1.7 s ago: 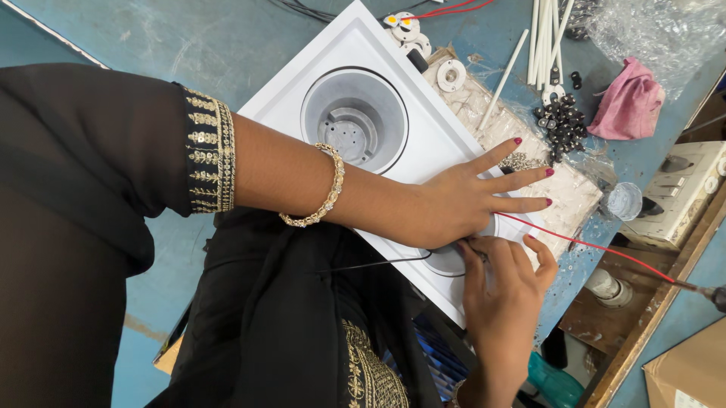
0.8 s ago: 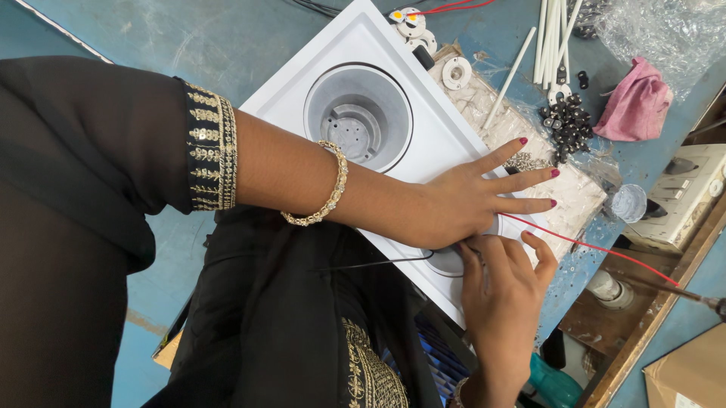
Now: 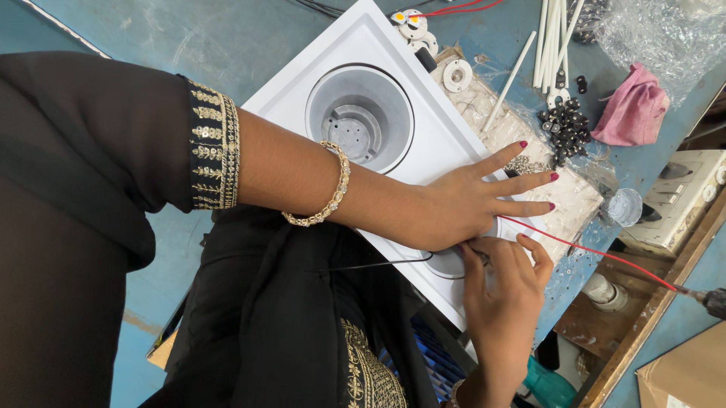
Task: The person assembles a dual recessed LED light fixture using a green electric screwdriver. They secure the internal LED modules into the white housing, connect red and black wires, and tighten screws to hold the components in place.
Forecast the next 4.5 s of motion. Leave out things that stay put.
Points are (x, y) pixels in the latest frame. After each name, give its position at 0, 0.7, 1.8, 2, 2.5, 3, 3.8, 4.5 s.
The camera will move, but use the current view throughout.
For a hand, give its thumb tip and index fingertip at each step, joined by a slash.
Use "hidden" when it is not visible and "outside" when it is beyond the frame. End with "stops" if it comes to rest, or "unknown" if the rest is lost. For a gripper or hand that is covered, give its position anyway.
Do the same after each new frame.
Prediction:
metal tweezers: (481, 257) (511, 263) (487, 254) (485, 252) (472, 254) (475, 255) (489, 255) (484, 254)
left hand: (471, 249)/(490, 235) (469, 236)/(481, 235) (471, 240)/(495, 233) (476, 242)/(521, 232) (474, 245)/(486, 233) (476, 244)/(481, 226) (471, 239)/(477, 225) (476, 242)/(497, 226)
right hand: (468, 252)/(476, 247) (496, 250)/(511, 254) (473, 250)/(485, 245) (471, 250)/(484, 242) (458, 248)/(471, 249) (461, 251)/(471, 243) (470, 248)/(483, 244) (464, 246)/(476, 243)

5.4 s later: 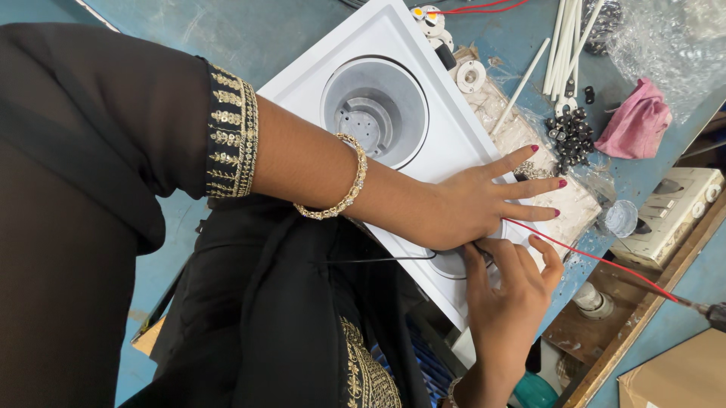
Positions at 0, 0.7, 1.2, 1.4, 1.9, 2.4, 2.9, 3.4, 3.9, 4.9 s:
metal tweezers: (485, 256) (483, 262) (488, 260) (490, 260) (490, 259) (498, 264) (491, 258) (491, 258) (489, 258) (482, 259)
left hand: (475, 245)/(483, 233) (468, 247)/(475, 224) (473, 246)/(490, 228) (468, 241)/(471, 226) (469, 241)/(472, 226) (466, 241)/(471, 225) (470, 240)/(472, 225) (466, 240)/(473, 224) (467, 240)/(468, 224) (461, 234)/(467, 223)

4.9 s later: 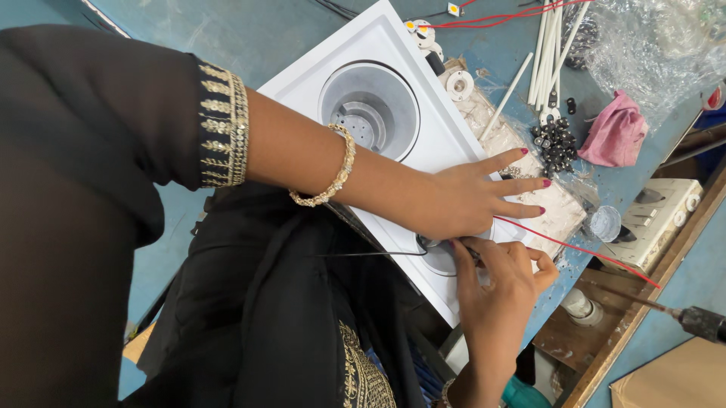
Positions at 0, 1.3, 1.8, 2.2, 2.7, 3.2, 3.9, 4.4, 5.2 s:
metal tweezers: (473, 255) (474, 257) (480, 261) (502, 273) (527, 286) (527, 294) (512, 288) (492, 265) (478, 250)
left hand: (453, 233)/(459, 223) (447, 236)/(442, 234) (424, 237)/(446, 227) (436, 248)/(439, 235) (472, 242)/(474, 223) (456, 242)/(514, 247) (451, 257)/(512, 258) (437, 221)/(458, 234) (424, 243)/(433, 221)
right hand: (452, 249)/(466, 241) (456, 252)/(468, 247) (474, 261)/(488, 258) (498, 268)/(506, 273) (534, 285)/(537, 292) (540, 299)/(546, 302) (514, 287)/(524, 287) (491, 264)/(500, 264) (464, 246)/(475, 245)

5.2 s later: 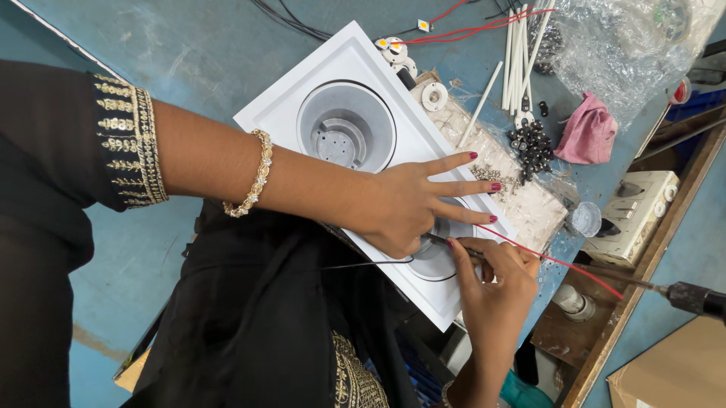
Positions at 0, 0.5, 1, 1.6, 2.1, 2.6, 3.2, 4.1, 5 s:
metal tweezers: (465, 249) (465, 251) (465, 256) (463, 256) (464, 255) (464, 260) (489, 279) (524, 303) (493, 276)
left hand: (413, 248)/(420, 226) (427, 238)/(432, 236) (431, 237)/(429, 226) (447, 237)/(447, 230) (448, 237)/(445, 230) (448, 237)/(444, 227) (451, 235)/(444, 230) (454, 238)/(442, 230) (429, 232)/(426, 227)
right hand: (451, 247)/(462, 245) (448, 246)/(457, 245) (442, 247)/(457, 252) (443, 249)/(457, 249) (443, 249)/(458, 248) (443, 253)/(461, 256) (480, 274)/(497, 279) (532, 302)/(539, 308) (483, 261)/(498, 256)

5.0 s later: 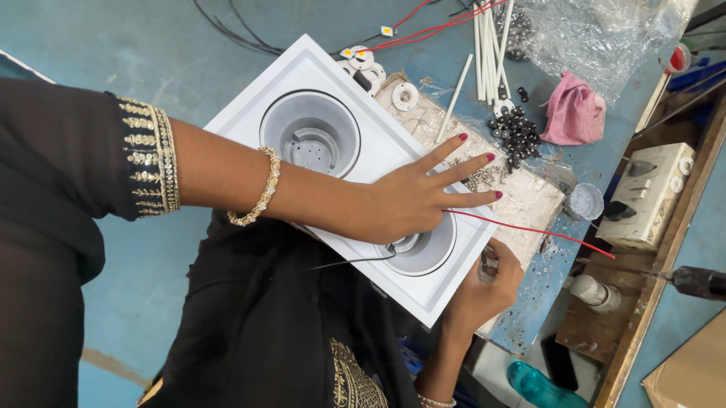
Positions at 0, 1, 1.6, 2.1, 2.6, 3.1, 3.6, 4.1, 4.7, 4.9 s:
green electric screwdriver: (699, 282) (709, 290) (655, 336) (597, 294) (590, 281) (592, 277) (590, 274) (590, 274) (567, 278) (576, 286)
left hand: (412, 225)/(409, 220) (418, 228)/(409, 221) (418, 222)/(413, 218) (423, 226)/(413, 223) (423, 227)/(421, 226) (422, 227)/(416, 225) (423, 227)/(417, 224) stops
right hand: (475, 247)/(490, 240) (636, 314)/(658, 286) (699, 349)/(695, 290) (674, 382)/(590, 264) (639, 392)/(611, 243) (651, 391)/(589, 261) (648, 385)/(603, 248) (672, 400)/(601, 254) outside/(579, 241) (667, 389)/(570, 235)

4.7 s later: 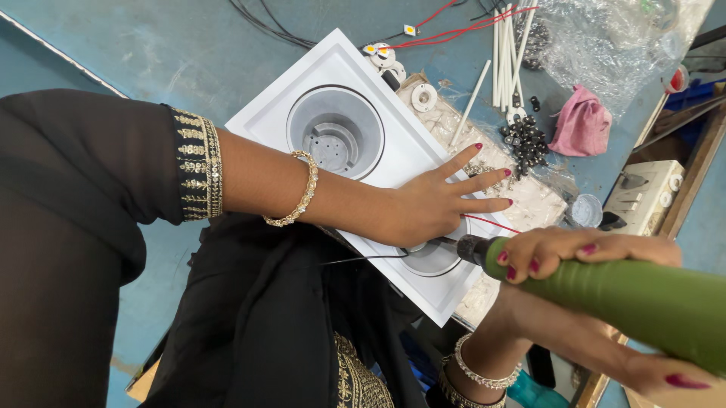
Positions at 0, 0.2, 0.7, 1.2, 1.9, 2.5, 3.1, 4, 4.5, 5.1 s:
green electric screwdriver: (618, 292) (623, 294) (620, 285) (639, 273) (646, 277) (614, 279) (621, 301) (623, 282) (612, 285) (635, 287)
right hand: outside/(597, 256) (686, 399)/(588, 249) (685, 379)/(599, 246) (710, 368)/(603, 253) (725, 370)/(606, 250) (678, 368)/(590, 239) outside/(580, 260) outside/(593, 239) outside/(561, 259) (689, 401)/(597, 237)

